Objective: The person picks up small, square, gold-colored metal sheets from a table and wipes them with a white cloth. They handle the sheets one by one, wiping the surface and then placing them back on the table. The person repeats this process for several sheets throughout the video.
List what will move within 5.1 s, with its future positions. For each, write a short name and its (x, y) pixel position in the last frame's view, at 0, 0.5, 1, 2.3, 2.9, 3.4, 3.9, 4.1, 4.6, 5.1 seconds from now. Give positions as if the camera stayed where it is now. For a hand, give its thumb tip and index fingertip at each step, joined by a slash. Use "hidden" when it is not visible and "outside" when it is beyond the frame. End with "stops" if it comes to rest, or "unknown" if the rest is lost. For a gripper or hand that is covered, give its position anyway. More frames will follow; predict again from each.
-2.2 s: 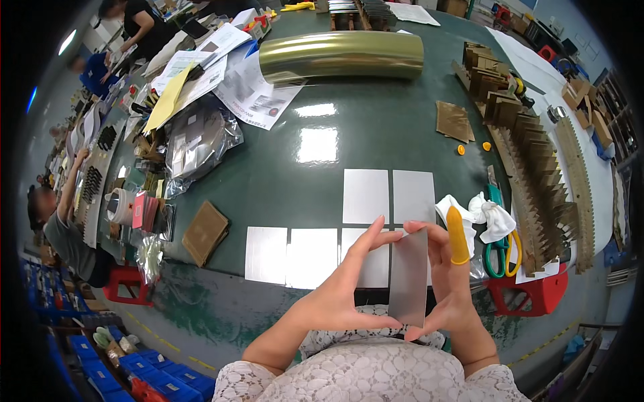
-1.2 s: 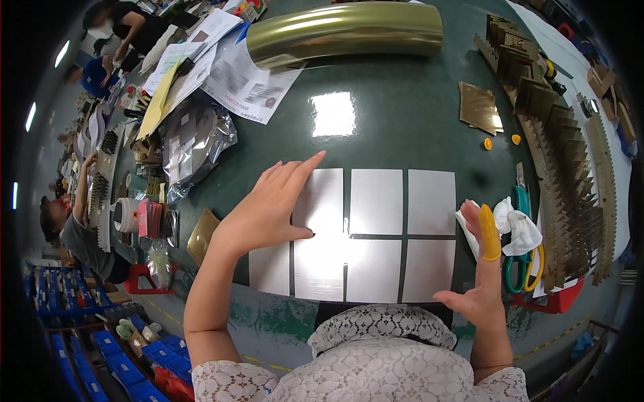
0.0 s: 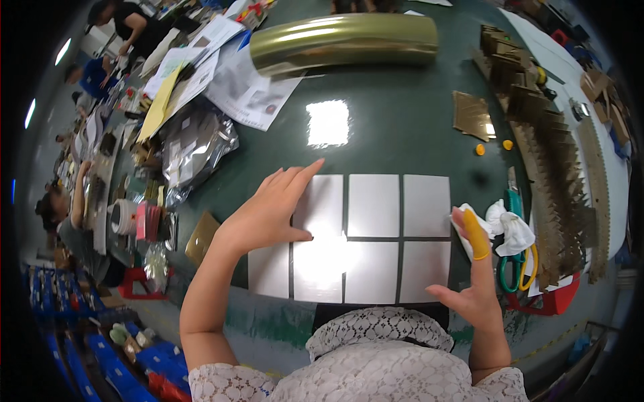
square gold metal sheet: (472, 115) (472, 115) (462, 111) (410, 237) (407, 274) (397, 271) (393, 260) (379, 245) (391, 264) (376, 246)
left hand: (305, 235)/(320, 163) (304, 236)/(303, 161) (277, 261)/(268, 208) (384, 238)/(398, 210) (387, 286)/(392, 250) (381, 283)/(382, 255) (384, 272)/(380, 247) (373, 264)/(365, 238) (378, 278)/(372, 249) (364, 261)/(358, 235)
right hand: (427, 291)/(461, 216) (542, 166)/(560, 125) (476, 135)/(475, 121) (456, 287)/(442, 262) (448, 251)/(473, 220) (439, 236)/(455, 215) (423, 252)/(452, 215) (404, 289)/(432, 250) (428, 246)/(452, 213) (393, 302)/(398, 292)

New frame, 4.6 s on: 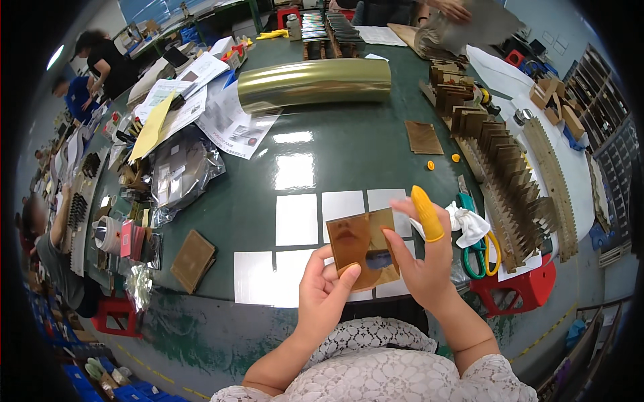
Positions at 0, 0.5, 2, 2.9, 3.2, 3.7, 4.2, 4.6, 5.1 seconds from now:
square gold metal sheet: (363, 249) (351, 238) (344, 238) (345, 241) (349, 245) (354, 256) (380, 290) (154, 282) (111, 292)
left hand: (354, 268)/(347, 246) (341, 255)/(334, 237) (336, 252)/(329, 235) (338, 255)/(329, 237) (340, 260)/(332, 235) (341, 266)/(335, 244) (370, 294)/(372, 271) (153, 298)/(146, 288) (116, 305)/(110, 299)
right hand: (392, 234)/(405, 200) (370, 288)/(373, 275) (370, 292)/(373, 279) (370, 295)/(371, 281) (370, 296)/(372, 283) (392, 295)/(409, 276) (427, 258)/(430, 239) (396, 262)/(398, 232) (360, 269)/(356, 238)

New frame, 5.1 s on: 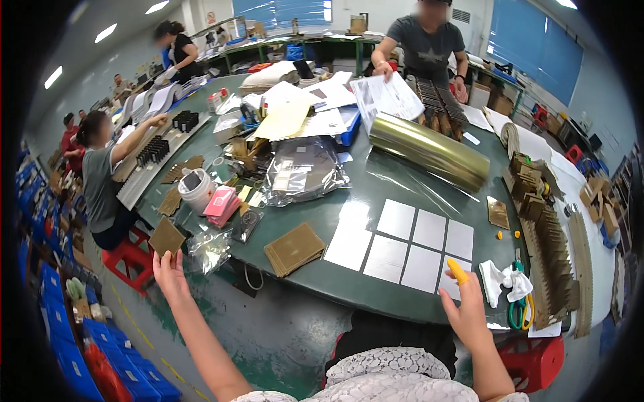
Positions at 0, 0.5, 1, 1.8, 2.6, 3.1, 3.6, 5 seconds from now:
square gold metal sheet: (166, 238) (192, 225) (161, 221) hidden hidden hidden hidden hidden
square gold metal sheet: (498, 212) (498, 212) (498, 212) (498, 212) (498, 212) (498, 212) (498, 212) (491, 227)
left hand: (165, 252)/(159, 244) (184, 238)/(181, 226) (156, 230)/(155, 222) (380, 283)/(384, 253) (382, 286)/(376, 249) (396, 315)/(388, 275) (391, 305)/(385, 270) (463, 256)/(471, 258)
right hand: (445, 293)/(452, 266) (484, 162)/(499, 164) (489, 155)/(485, 161) (482, 153)/(478, 162) (480, 150)/(476, 158) (479, 147)/(474, 154) (482, 165)/(490, 160) (505, 254)/(510, 239)

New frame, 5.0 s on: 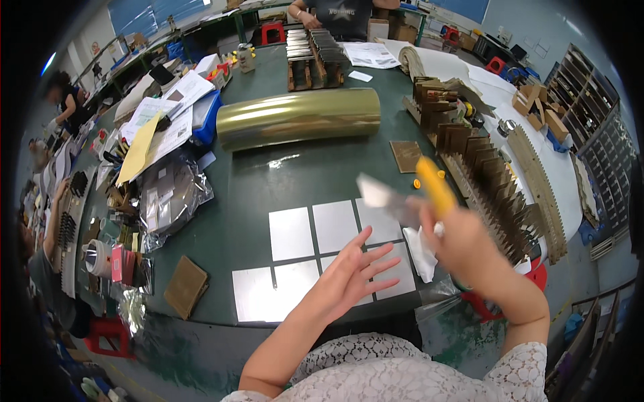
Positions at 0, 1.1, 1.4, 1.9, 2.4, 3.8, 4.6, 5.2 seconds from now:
square gold metal sheet: (387, 199) (369, 287) (369, 288) (358, 279) (354, 277) (345, 277) (321, 261) (308, 242)
clear protective film: hidden (367, 289) (367, 290) (352, 279) (349, 282) (347, 292) (334, 291) (432, 328)
left hand: (357, 247)/(379, 235) (366, 302)/(375, 277) (365, 301)/(375, 279) (358, 290)/(365, 270) (351, 293)/(351, 266) (299, 262)/(343, 232) (279, 242)/(308, 211) (263, 223)/(311, 196)
right hand: (422, 224)/(425, 202) (392, 263)/(395, 241) (390, 260)/(393, 246) (378, 295)/(381, 277) (376, 303)/(382, 281) (383, 306)/(388, 280) (362, 307)/(363, 295) (442, 327)/(449, 294)

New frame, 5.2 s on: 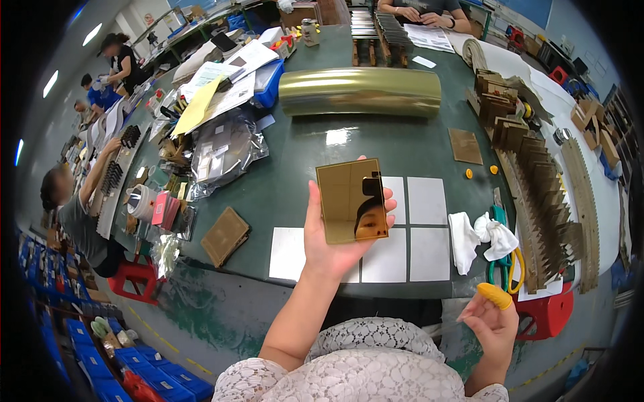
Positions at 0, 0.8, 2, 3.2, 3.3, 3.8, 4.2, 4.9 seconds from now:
square gold metal sheet: (352, 201) (360, 218) (373, 252) (373, 256) (377, 259) stops
white wiping cloth: (462, 241) (462, 241) (446, 245) (416, 246) (409, 255) (425, 212) (437, 214) (440, 215)
clear protective film: (455, 320) (467, 293) hidden hidden hidden hidden hidden hidden
left hand: (311, 181)/(362, 162) (323, 196)/(372, 193) (334, 220)/(396, 227) (336, 224)/(393, 225) (341, 226)/(392, 227) (346, 228)/(399, 230) stops
right hand: (465, 320)/(480, 287) (481, 285)/(495, 272) (455, 245)/(448, 229) (435, 276)/(432, 259) (423, 291)/(419, 274) (440, 250)/(439, 229) (450, 254)/(451, 232) (453, 255)/(454, 237)

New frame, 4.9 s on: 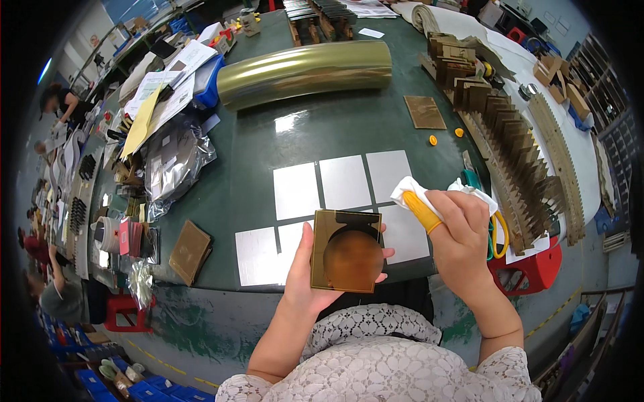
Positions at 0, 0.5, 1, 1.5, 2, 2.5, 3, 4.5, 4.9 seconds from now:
square gold metal sheet: (346, 251) (349, 255) (346, 252) (334, 244) (333, 238) (327, 241) (328, 246) (342, 214) (352, 234)
white wiping cloth: (409, 194) (388, 222) (410, 190) (461, 214) (450, 185) stops
bundled white cloth pad: (479, 198) (479, 198) (479, 198) (496, 187) (506, 181) (505, 228) (487, 228) (536, 81) (390, 190)
left hand: (302, 220)/(364, 213) (303, 227)/(362, 219) (300, 221)/(364, 216) (291, 220)/(352, 217) (293, 215)/(350, 213) (287, 218)/(343, 215) (286, 222)/(343, 219) (295, 196)/(357, 187) (305, 209)/(366, 204)
right hand: (430, 234)/(428, 214) (408, 256)/(407, 245) (428, 223)/(427, 206) (471, 205)/(485, 190) (513, 167)/(506, 163) (501, 208)/(494, 201) (484, 218)/(480, 210) (530, 75)/(531, 77) (427, 218)/(421, 190)

